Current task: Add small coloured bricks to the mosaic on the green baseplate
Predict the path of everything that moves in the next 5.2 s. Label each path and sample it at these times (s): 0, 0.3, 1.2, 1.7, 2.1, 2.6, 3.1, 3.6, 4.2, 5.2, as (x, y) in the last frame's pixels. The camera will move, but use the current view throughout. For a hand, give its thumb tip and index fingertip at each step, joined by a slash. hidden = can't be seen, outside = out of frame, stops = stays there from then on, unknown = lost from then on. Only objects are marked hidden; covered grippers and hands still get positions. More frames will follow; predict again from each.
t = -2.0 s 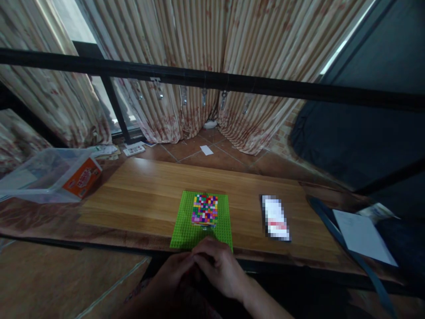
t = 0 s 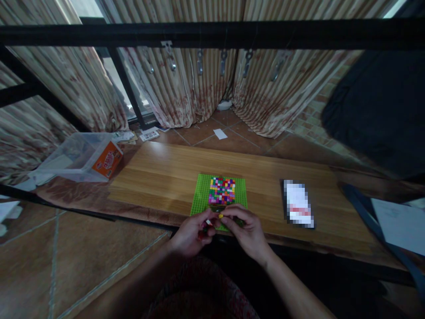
left hand: (212, 208)/(218, 218) (216, 209)/(219, 218) (221, 193)/(223, 196) (221, 185)/(223, 191) (221, 185)/(220, 194) (221, 185)/(220, 191) (224, 183)/(219, 188) (222, 185)/(221, 188) (223, 186)/(226, 186) (215, 180)/(217, 185)
right hand: (224, 219)/(221, 217) (224, 220)/(220, 218) (232, 211)/(227, 208) (236, 207)/(229, 204) (235, 207)/(228, 207) stops

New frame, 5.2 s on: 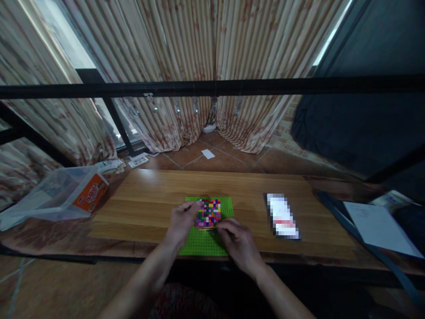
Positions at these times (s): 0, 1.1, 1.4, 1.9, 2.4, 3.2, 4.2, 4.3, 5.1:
left hand: (200, 203)/(202, 208) (200, 216)/(200, 222) (215, 227)/(215, 239) (216, 229)/(214, 236) (216, 233)/(213, 240) (213, 229)/(213, 234) (217, 230)/(218, 233) stops
right hand: (221, 230)/(214, 232) (221, 229)/(216, 228) (217, 236)/(211, 230) (217, 236)/(213, 234) (215, 237)/(214, 238) (217, 234)/(214, 230) (218, 233)/(217, 231) (217, 233)/(216, 231) (220, 230)/(219, 228)

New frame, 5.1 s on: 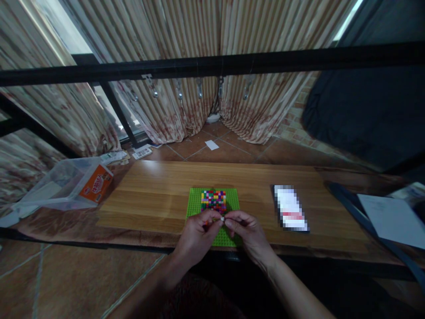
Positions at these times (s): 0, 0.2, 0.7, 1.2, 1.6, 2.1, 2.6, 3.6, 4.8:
small white brick: (222, 219) (210, 205) hidden hidden hidden hidden hidden hidden hidden
left hand: (220, 221)/(223, 223) (210, 208)/(211, 208) (210, 198)/(212, 200) (211, 198)/(212, 202) (209, 198)/(211, 200) (209, 194)/(209, 200) (209, 195)/(209, 201) (210, 193)/(206, 195) (190, 193)/(192, 195)
right hand: (225, 222)/(225, 220) (231, 215)/(230, 214) (235, 211)/(232, 212) stops

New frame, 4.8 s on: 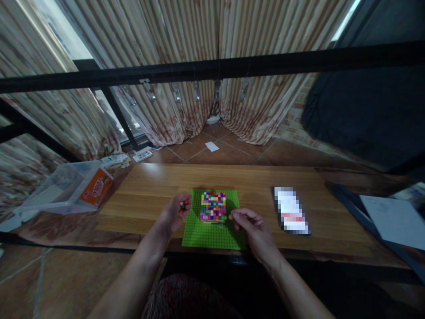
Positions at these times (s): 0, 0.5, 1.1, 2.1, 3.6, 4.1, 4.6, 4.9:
handful of small coloured bricks: (183, 207) (180, 221) hidden hidden hidden hidden hidden hidden
left hand: (189, 195)/(192, 197) (188, 212)/(190, 204) (221, 226)/(221, 232) (222, 224)/(223, 229) (211, 210)/(212, 210) (209, 200)/(210, 201) (209, 199)/(209, 203) (207, 194)/(206, 202)
right hand: (235, 214)/(232, 215) (232, 216)/(230, 217) (223, 226)/(219, 222) (223, 227)/(221, 227) (228, 220)/(226, 218) stops

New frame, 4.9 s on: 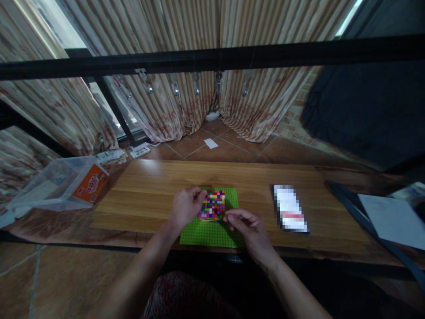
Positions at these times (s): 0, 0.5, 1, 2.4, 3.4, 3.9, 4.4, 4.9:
small purple brick: hidden hidden hidden hidden hidden (225, 216) (202, 198) (205, 198)
left hand: (206, 192)/(204, 201) (209, 192)/(202, 195) (209, 192)/(204, 197) (225, 212)/(225, 220) (227, 224)/(228, 226) (222, 222)/(224, 221) (203, 199)/(203, 200) (206, 197)/(206, 199)
right hand: (229, 217)/(226, 215) (228, 217)/(225, 216) (228, 218)/(224, 216) (228, 220)/(222, 224) (228, 220)/(226, 229) (229, 218)/(226, 227) stops

